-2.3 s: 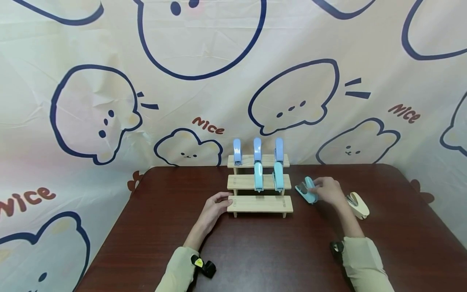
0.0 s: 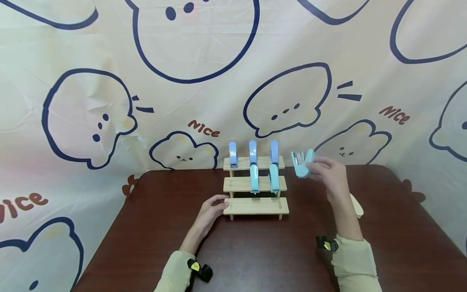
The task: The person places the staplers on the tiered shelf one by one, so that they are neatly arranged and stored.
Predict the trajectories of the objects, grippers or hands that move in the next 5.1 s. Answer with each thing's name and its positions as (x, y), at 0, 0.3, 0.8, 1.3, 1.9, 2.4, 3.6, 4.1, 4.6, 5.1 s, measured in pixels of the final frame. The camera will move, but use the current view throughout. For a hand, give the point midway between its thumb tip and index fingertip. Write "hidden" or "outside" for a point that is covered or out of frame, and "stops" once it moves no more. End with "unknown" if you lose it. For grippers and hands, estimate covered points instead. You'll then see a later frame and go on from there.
light turquoise stapler: (302, 165) (294, 163) (284, 162) (273, 163) (252, 167) (243, 172) (237, 179) stops
right hand: (304, 160) (296, 158) (286, 157) (276, 159) (253, 161) (243, 166) (233, 174) (233, 173) (230, 175) (228, 178)

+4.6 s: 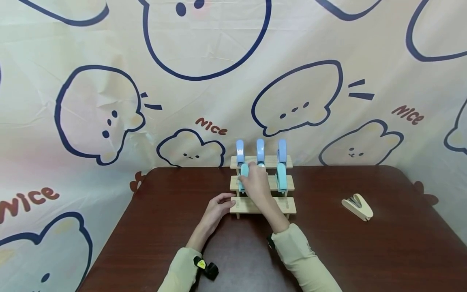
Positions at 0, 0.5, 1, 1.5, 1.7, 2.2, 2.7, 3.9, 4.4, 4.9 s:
right hand: (237, 174) (235, 176) (235, 177) (244, 169) (257, 167) (292, 169) (319, 174) (355, 185) (358, 189) (355, 194)

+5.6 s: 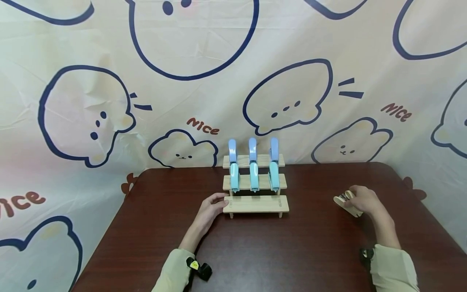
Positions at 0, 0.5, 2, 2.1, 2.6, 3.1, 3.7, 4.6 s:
cream stapler: (348, 204) (346, 198) (345, 200) (345, 199) (351, 198) (360, 194) (357, 186) (348, 182)
right hand: (343, 197) (343, 190) (339, 196) (340, 196) (347, 195) (360, 191) (354, 181) (345, 177)

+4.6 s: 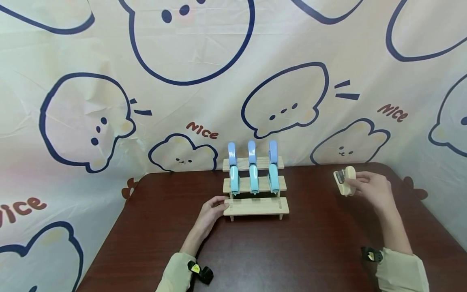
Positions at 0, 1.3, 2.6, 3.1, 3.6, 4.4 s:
cream stapler: (345, 182) (330, 180) (308, 186) (300, 191) (295, 196) hidden
right hand: (344, 178) (328, 176) (306, 183) (297, 188) (291, 194) unknown

